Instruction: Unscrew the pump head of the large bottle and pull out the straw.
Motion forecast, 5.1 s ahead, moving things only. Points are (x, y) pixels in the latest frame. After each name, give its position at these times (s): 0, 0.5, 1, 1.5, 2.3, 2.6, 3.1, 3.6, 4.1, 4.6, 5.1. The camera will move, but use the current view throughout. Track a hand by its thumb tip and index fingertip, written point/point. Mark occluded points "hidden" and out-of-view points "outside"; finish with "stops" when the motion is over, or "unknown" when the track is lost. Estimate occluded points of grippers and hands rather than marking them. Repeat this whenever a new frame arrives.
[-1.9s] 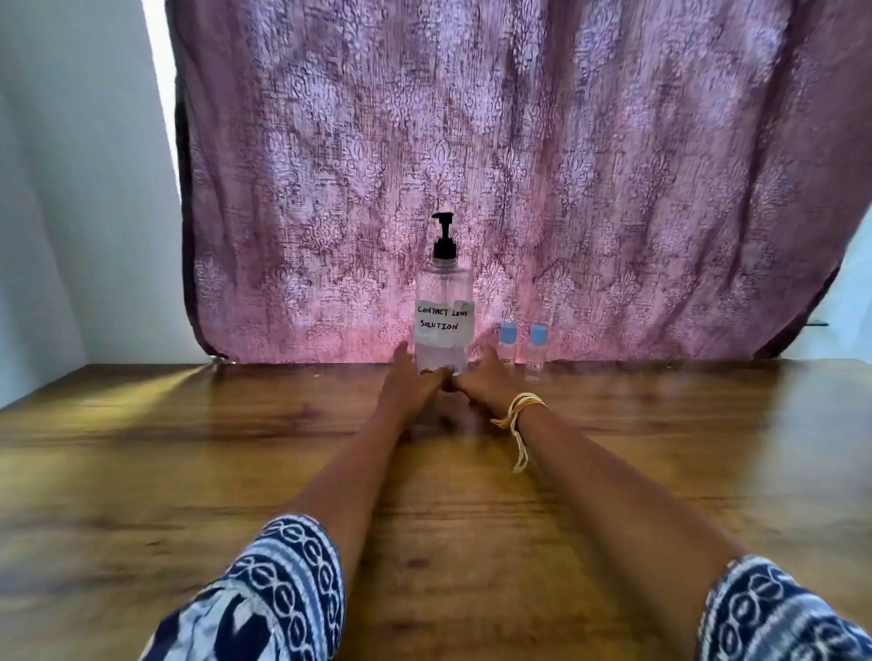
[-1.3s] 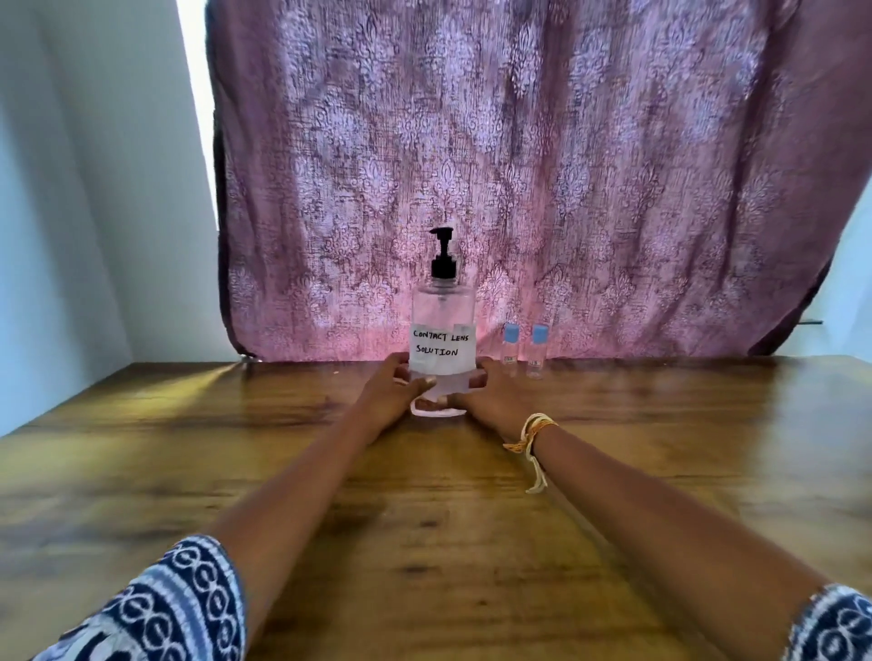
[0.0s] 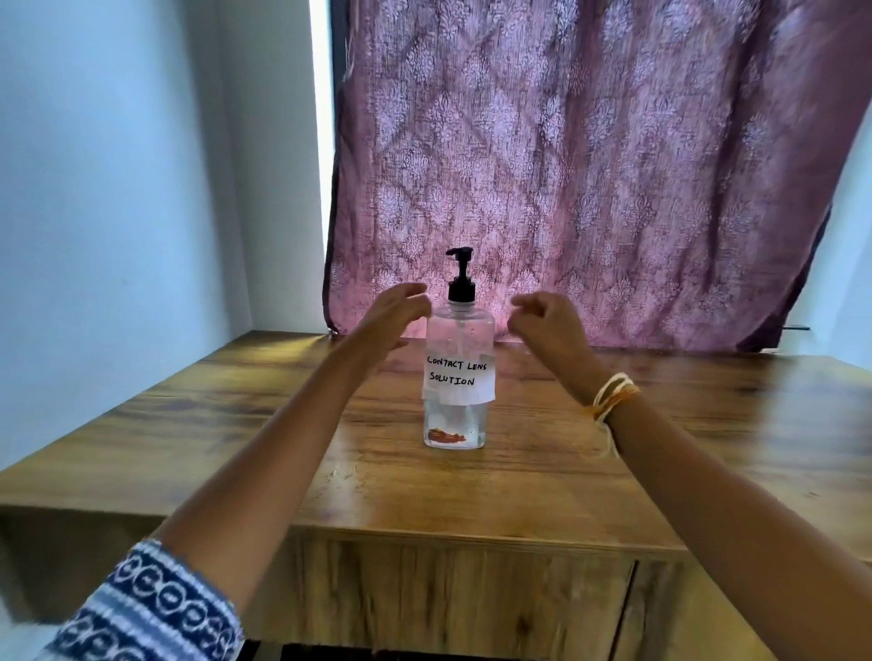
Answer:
black pump head with straw: (462, 288) (463, 279) (462, 285) (460, 284) (461, 279) (462, 279) (462, 278) (461, 278) (462, 275) (460, 276) (469, 255)
left hand: (448, 313)/(437, 295) (482, 338)/(464, 312) (480, 340)/(464, 320) (477, 339)/(463, 317) (474, 340)/(464, 316) (477, 339)/(469, 313) (476, 339)/(468, 313) (476, 339)/(468, 311) (476, 338)/(463, 315) stops
right hand: (507, 318)/(508, 304) (439, 288)/(468, 281) (455, 294)/(457, 281) (455, 298)/(458, 276) (438, 291)/(458, 268) (444, 294)/(451, 266) (440, 293)/(448, 257) (441, 296)/(452, 273) (443, 291)/(456, 265) (451, 290)/(457, 262) (460, 268)/(466, 247)

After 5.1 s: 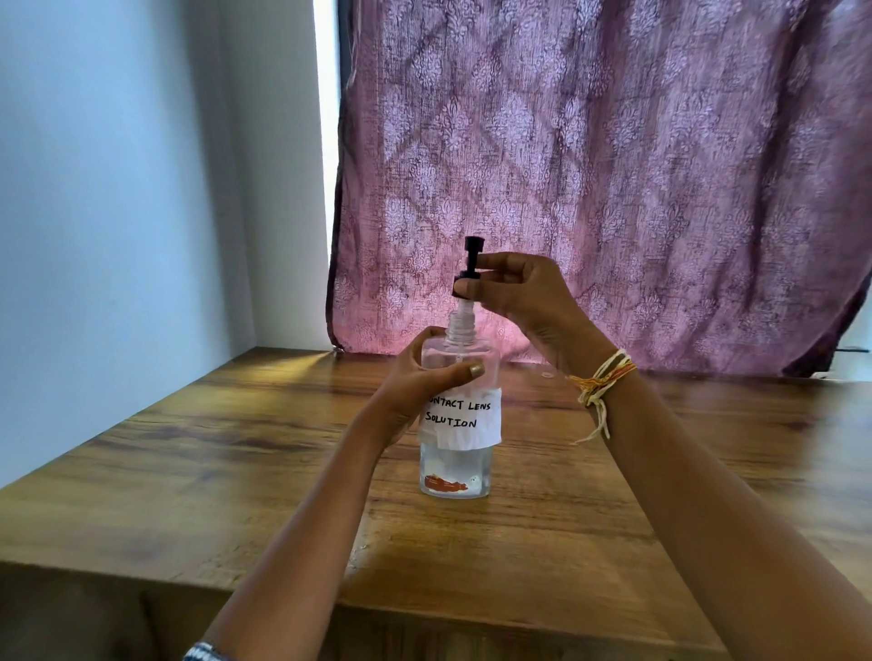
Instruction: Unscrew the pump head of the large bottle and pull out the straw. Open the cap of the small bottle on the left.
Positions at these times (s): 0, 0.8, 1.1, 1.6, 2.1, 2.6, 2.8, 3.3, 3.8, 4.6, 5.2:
black pump head with straw: (469, 278) (566, 177) (600, 228) (562, 332) (490, 249) (359, 423) (339, 480) (343, 487) stops
left hand: (479, 375)/(466, 344) (476, 380)/(465, 349) (477, 380)/(466, 349) (483, 378)/(468, 344) (388, 271)/(412, 277) (332, 377)/(331, 389) (336, 418)/(347, 428) (351, 428)/(342, 456) (418, 357)/(424, 363) (572, 391)/(572, 364) (541, 373)/(530, 362)
right hand: (460, 292)/(468, 268) (561, 168)/(565, 174) (602, 216)/(600, 222) (553, 318)/(563, 320) (484, 247)/(499, 229) (355, 471)/(376, 424) (339, 536)/(343, 508) (346, 519)/(351, 511) (456, 422)/(454, 435) (578, 400)/(578, 422) (555, 379)/(579, 369)

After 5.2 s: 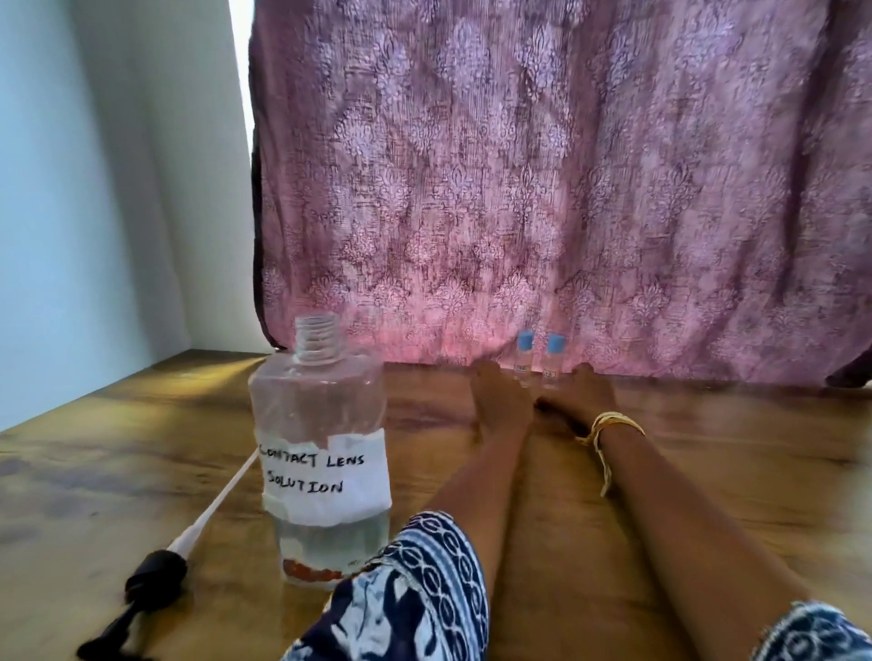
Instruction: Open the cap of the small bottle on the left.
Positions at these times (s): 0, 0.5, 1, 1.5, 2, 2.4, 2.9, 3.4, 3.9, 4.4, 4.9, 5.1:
small clear bottle: (523, 363) (528, 362) (530, 418) (449, 568) (438, 584) (431, 594) (426, 601) (414, 624) (406, 640) (400, 639) (398, 648) (396, 645)
small clear bottle with blue cap: (553, 360) (554, 361) (596, 412) outside outside hidden hidden hidden hidden hidden hidden hidden
small blue screw cap: (525, 341) (528, 343) (531, 387) (456, 509) (441, 523) (434, 529) (417, 555) (406, 567) (409, 559) (402, 563) (410, 549) (410, 551)
left hand: (507, 385)/(495, 371) (529, 374)/(520, 363) (534, 427)/(526, 422) (447, 571)/(449, 539) (449, 619)/(439, 557) (444, 625)/(426, 586) (444, 608)/(426, 569) (440, 631)/(425, 599) (430, 597)/(424, 574) (420, 586)/(421, 590) stops
right hand: (526, 393)/(560, 378) (545, 388)/(553, 383) (568, 435)/(579, 429) (511, 581)/(524, 538) (500, 623)/(516, 558) (459, 531)/(477, 507) (390, 559)/(414, 539) (399, 570)/(381, 539) (415, 566)/(407, 516) (415, 556)/(392, 508) (394, 563)/(398, 486) (403, 559)/(407, 480)

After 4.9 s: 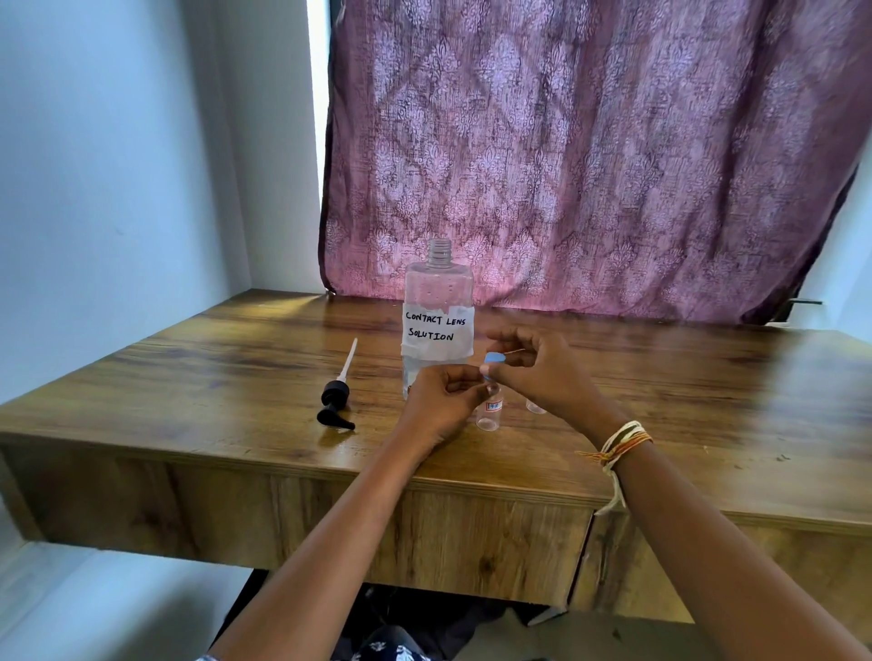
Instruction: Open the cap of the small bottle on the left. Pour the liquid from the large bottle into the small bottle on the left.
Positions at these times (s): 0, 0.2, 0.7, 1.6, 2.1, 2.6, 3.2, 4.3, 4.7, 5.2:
large clear bottle labeled contact lens solution: (437, 328) (437, 328) (437, 328) (437, 328) (437, 328) (437, 328) (435, 327) (454, 327) (459, 331) (457, 336)
small clear bottle: (490, 405) (489, 404) (489, 403) (479, 397) (476, 398) (428, 396) (412, 393) (411, 396) (397, 396) (399, 394)
small blue screw cap: (495, 361) (493, 364) (493, 360) (516, 415) stops
left hand: (495, 388)/(500, 381) (495, 388)/(502, 380) (493, 387)/(496, 378) (486, 383)/(483, 373) (485, 396)/(475, 379) (439, 392)/(427, 369) (428, 387)/(412, 363) (418, 376)/(421, 367) (408, 374)/(409, 370) (407, 374)/(407, 367)
right hand: (486, 369)/(484, 335) (490, 367)/(487, 334) (486, 370)/(494, 335) (508, 420)/(501, 404) (519, 367)/(517, 361) (452, 326)/(487, 279) (414, 323)/(445, 285) (438, 357)/(444, 299) (442, 356)/(438, 309) (437, 355)/(433, 313)

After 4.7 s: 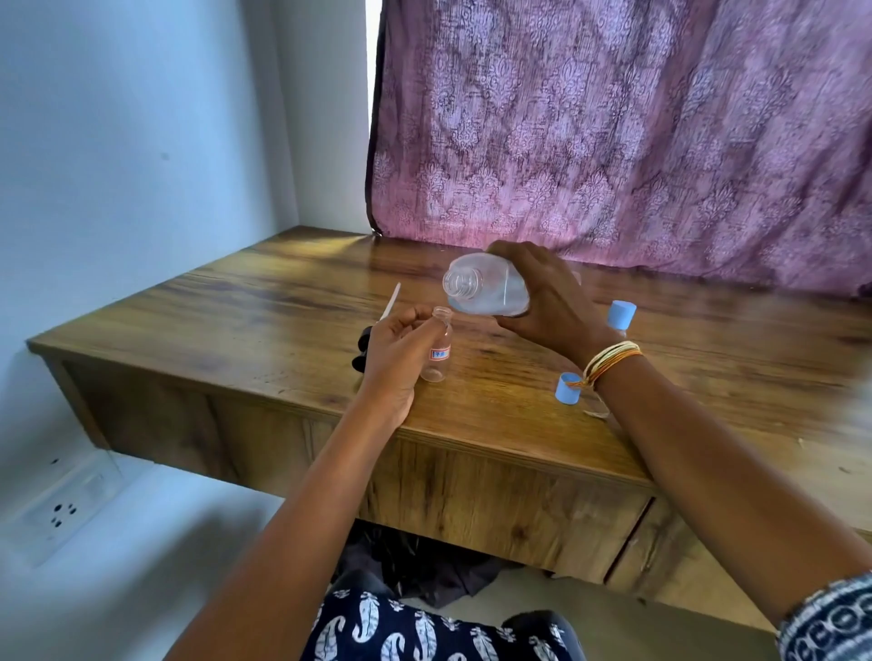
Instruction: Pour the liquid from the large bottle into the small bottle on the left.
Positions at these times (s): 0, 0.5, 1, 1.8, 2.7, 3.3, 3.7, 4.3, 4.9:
right hand: (491, 309)/(491, 255) (486, 307)/(485, 259) (493, 296)/(487, 257) (501, 290)/(487, 253) stops

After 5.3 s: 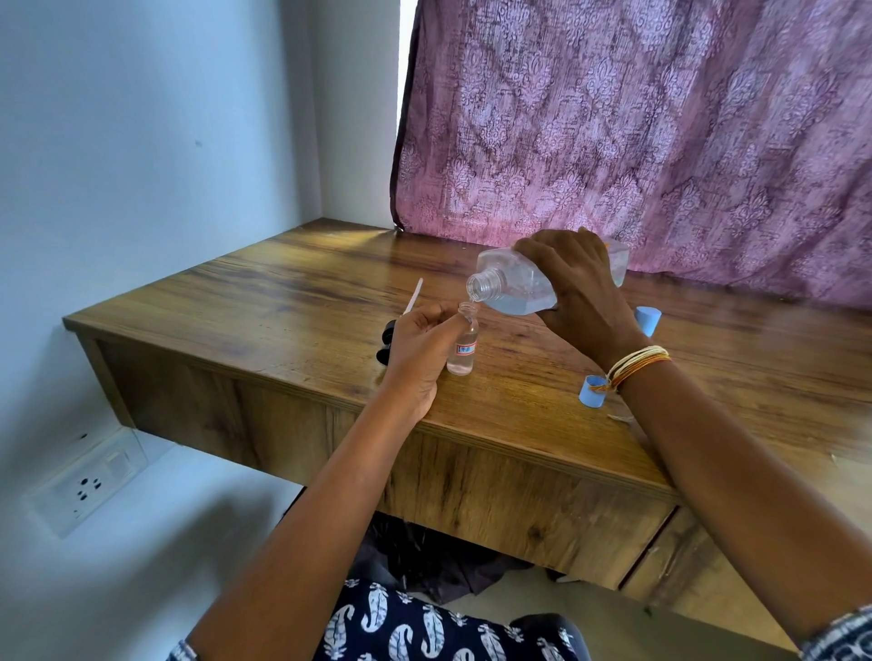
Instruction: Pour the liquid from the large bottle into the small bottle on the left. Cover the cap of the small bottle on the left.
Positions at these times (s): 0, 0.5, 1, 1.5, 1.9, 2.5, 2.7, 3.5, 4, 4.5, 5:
large clear bottle labeled contact lens solution: (550, 275) (551, 276) (531, 284) (532, 273) stops
small clear bottle: (463, 342) (464, 342) (463, 343) (463, 343) (465, 340) (490, 344) stops
small blue screw cap: (593, 391) (593, 391) (593, 391) (593, 391) (593, 391) (590, 382) (588, 377) (522, 290) (500, 294) (498, 301) (498, 305)
left hand: (474, 324)/(479, 321) (473, 324)/(479, 322) (472, 322)/(475, 320) (474, 321)/(478, 319) (473, 323)/(484, 311) (500, 321)/(514, 311) (499, 323)/(513, 312) (502, 333)/(506, 314) stops
right hand: (526, 288)/(520, 247) (525, 287)/(520, 249) (508, 301)/(512, 250) (512, 269)/(552, 216) (510, 288)/(540, 244) (577, 391)/(567, 368) (577, 385)/(557, 369) (517, 302)/(523, 277) (507, 299)/(501, 274) (487, 309)/(508, 292) (513, 314)/(508, 275)

